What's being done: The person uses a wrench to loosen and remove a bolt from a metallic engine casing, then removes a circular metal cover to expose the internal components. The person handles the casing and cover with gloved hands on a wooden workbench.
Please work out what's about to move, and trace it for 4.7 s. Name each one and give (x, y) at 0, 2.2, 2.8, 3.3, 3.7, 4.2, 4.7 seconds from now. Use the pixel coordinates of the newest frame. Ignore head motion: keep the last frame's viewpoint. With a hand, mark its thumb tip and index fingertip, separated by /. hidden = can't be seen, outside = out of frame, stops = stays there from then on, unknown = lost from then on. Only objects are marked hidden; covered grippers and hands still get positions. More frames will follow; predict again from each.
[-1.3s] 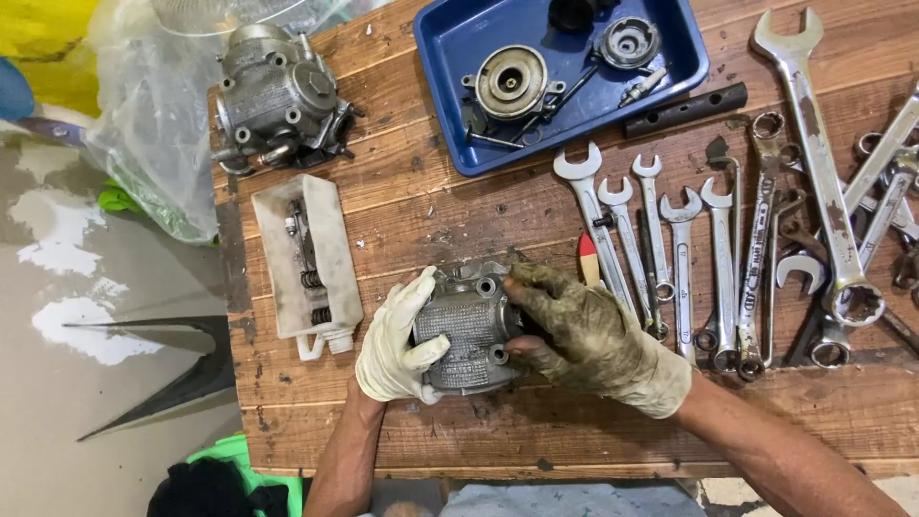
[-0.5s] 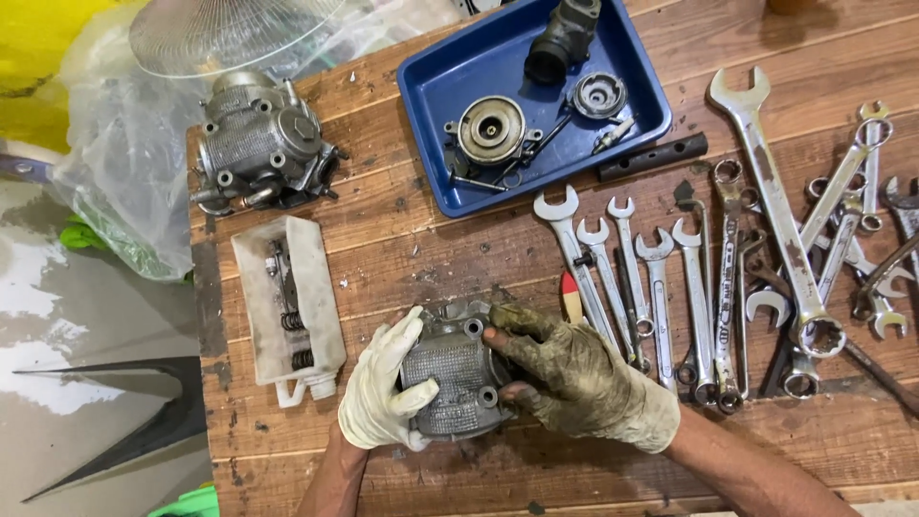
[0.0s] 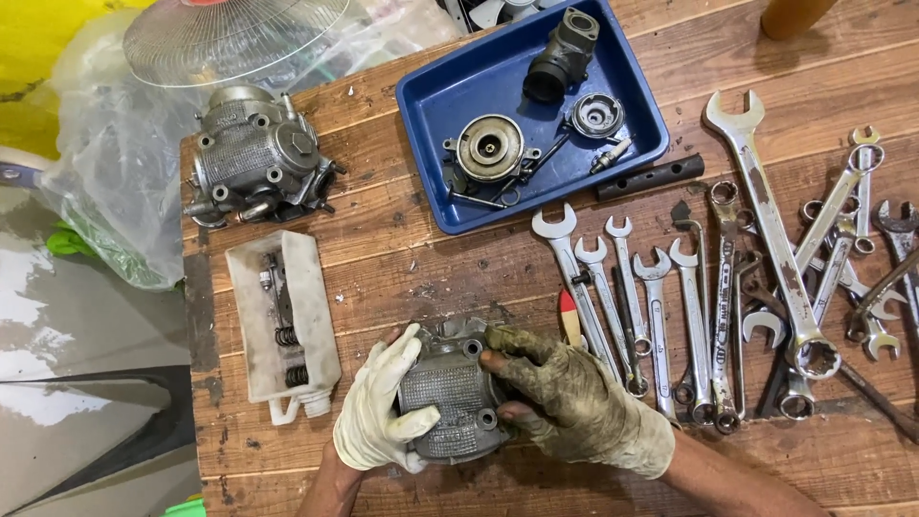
grey metal engine casing: (451, 395) (427, 376) (418, 337) (414, 330) (415, 326) (422, 342) (452, 390)
round metal screw cap: (500, 385) (436, 321) (375, 295) (377, 298) (379, 300) (381, 303) (466, 339)
left hand: (423, 478)/(435, 414) (415, 412)/(371, 352) (444, 401)/(375, 363) (464, 414)/(399, 374) (372, 385)/(319, 362) (394, 372)/(352, 311) (433, 351)/(441, 298)
right hand: (507, 406)/(488, 354) (534, 397)/(472, 405) (463, 284)/(479, 230) (443, 248)/(457, 232) (469, 283)/(470, 287) (475, 363)/(458, 338) outside/(499, 513)

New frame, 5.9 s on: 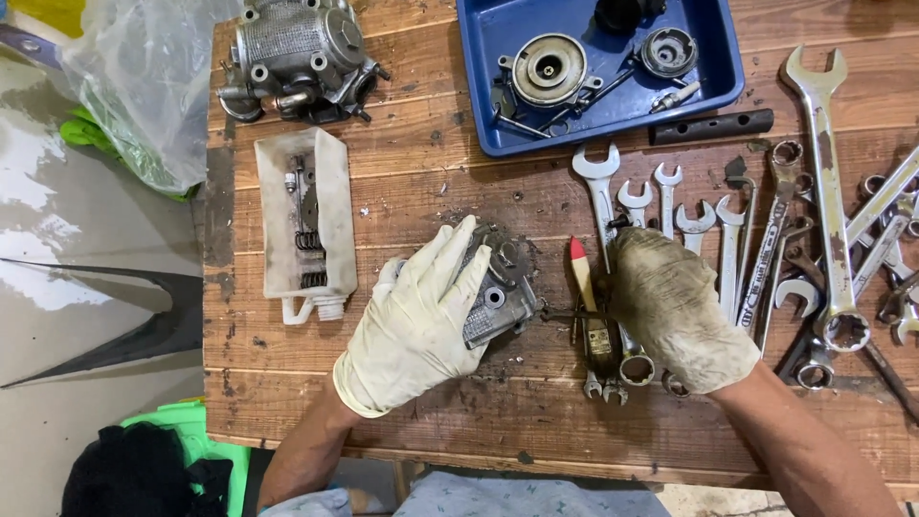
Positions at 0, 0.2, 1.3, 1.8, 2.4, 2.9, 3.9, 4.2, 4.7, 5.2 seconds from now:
large silver combination wrench: (609, 247) (606, 257) (554, 281) (532, 273) (541, 321) (552, 335) (552, 343) stops
red-tipped wooden paintbrush: (589, 304) (589, 304) (556, 283) (577, 304) stops
left hand: (479, 347)/(483, 249) (480, 346)/(485, 252) (488, 347)/(475, 252) (493, 346)/(478, 251) (496, 341)/(478, 250) (496, 338)/(477, 252) (497, 334)/(478, 251) (489, 345)/(479, 252) (490, 344)/(479, 251) (495, 340)/(481, 252)
right hand: (599, 291)/(621, 270) (597, 271)/(623, 275) (548, 271)/(609, 269) (590, 282)/(564, 231) (615, 357)/(594, 310) (580, 375)/(568, 322) (548, 369)/(541, 308) stops

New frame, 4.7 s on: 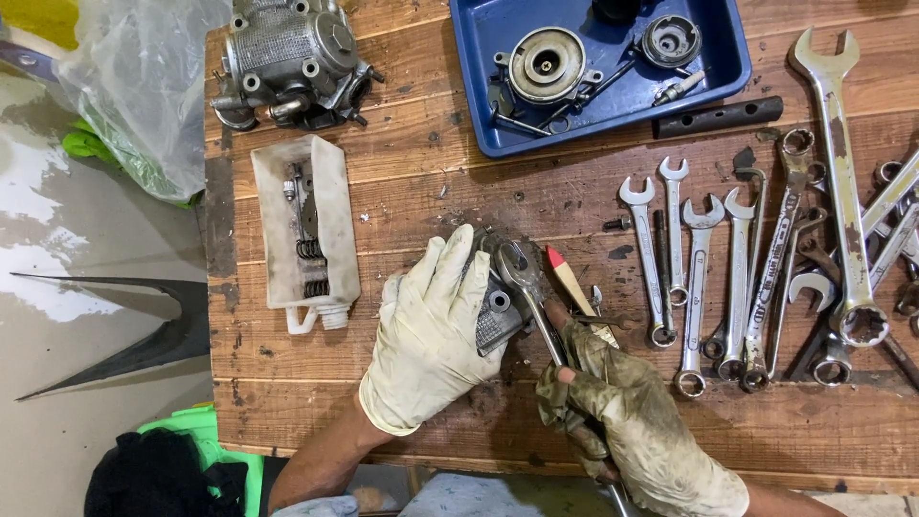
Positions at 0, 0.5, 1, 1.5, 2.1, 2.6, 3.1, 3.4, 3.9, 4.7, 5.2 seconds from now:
grey metal engine casing: (495, 294) (497, 295) (496, 296) (500, 295) (506, 301) (508, 300) (500, 279) (480, 283) (453, 288) (435, 288) (432, 270)
large silver combination wrench: (563, 365) (563, 366) (594, 375) (669, 364) (719, 338) (716, 286) (731, 272) (723, 259) (707, 257) (717, 295) (717, 295)
round metal screw cap: (514, 260) (514, 260) (509, 261) (503, 257) hidden hidden hidden hidden (496, 276) hidden hidden
left hand: (496, 346)/(481, 253) (501, 343)/(483, 254) (500, 344)/(481, 256) (511, 338)/(496, 262) (518, 362)/(526, 255) (521, 343)/(533, 279) (521, 288)/(502, 228) (500, 243)/(462, 207) (467, 272)/(446, 175) (439, 248)/(448, 207) (437, 280)/(391, 208)
right hand: (555, 377)/(549, 306) (555, 373)/(547, 306) (589, 382)/(582, 312) (653, 381)/(661, 312) (713, 362)/(715, 292) (710, 302)/(714, 241) (723, 279)/(727, 244) (720, 279)/(718, 235) (702, 268)/(722, 258) (490, 344)/(528, 304) (514, 283)/(518, 246)

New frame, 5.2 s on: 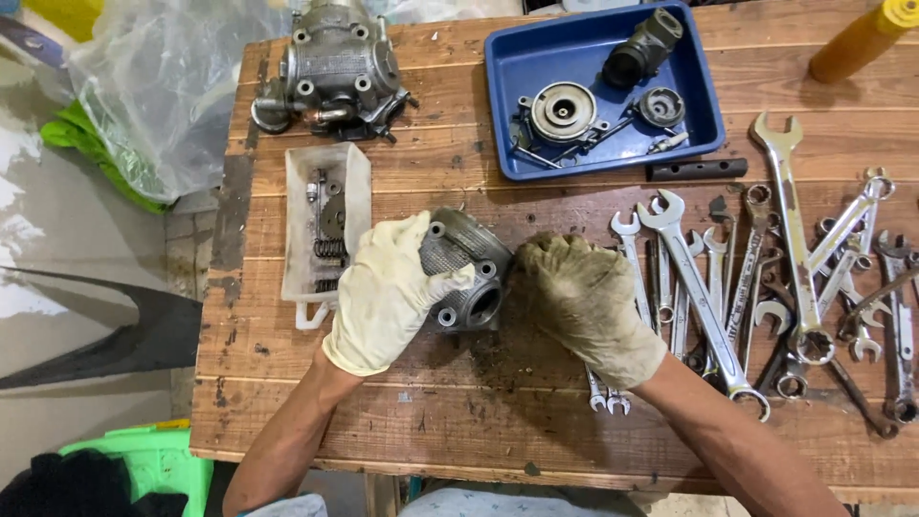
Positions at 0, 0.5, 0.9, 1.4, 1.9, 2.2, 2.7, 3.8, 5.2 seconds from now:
grey metal engine casing: (464, 270) (471, 274) (465, 272) (472, 276) (476, 281) (480, 281) (485, 277) (492, 267) (490, 268)
round metal screw cap: (661, 106) (661, 106) (649, 104) (647, 108) (660, 147) (585, 257) (522, 294) stops
left hand: (472, 276)/(428, 213) (473, 320)/(464, 210) (456, 332)/(472, 243) (475, 333)/(474, 246) (486, 342)/(480, 249) (490, 349)/(485, 240) (486, 282)/(481, 227) (482, 270)/(484, 226) (481, 270)/(484, 228)
right hand: (524, 296)/(530, 263) (581, 190)/(633, 179) (639, 126)/(664, 107) (635, 103)/(669, 95) (681, 97)/(668, 112) (616, 235)/(603, 245) (511, 320)/(539, 254) (506, 323)/(516, 267) (508, 329)/(526, 266)

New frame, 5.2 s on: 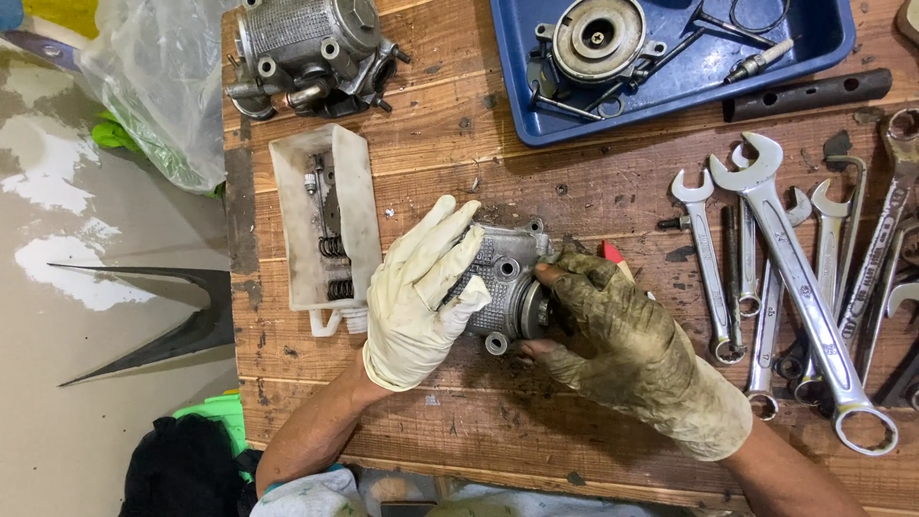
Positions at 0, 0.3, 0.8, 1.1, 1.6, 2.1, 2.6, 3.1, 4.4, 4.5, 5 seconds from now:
right hand: (530, 344)/(545, 271) (527, 342)/(535, 274) (535, 342)/(530, 281) (522, 347)/(543, 271) (532, 342)/(523, 279) (523, 352)/(543, 269) (523, 353)/(538, 267) (529, 342)/(533, 276) (523, 356)/(537, 262) (525, 344)/(531, 276) (521, 345)/(547, 263)

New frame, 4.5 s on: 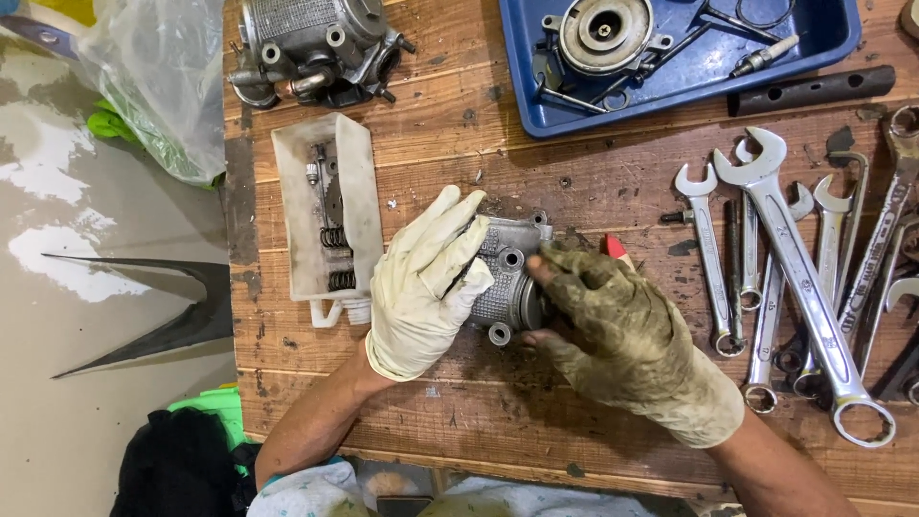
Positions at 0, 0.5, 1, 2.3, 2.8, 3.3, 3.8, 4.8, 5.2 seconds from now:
right hand: (528, 335)/(536, 265) (525, 335)/(553, 252) (528, 339)/(536, 262) (522, 340)/(545, 255) (523, 340)/(544, 256) (527, 342)/(533, 259) (518, 337)/(551, 258) stops

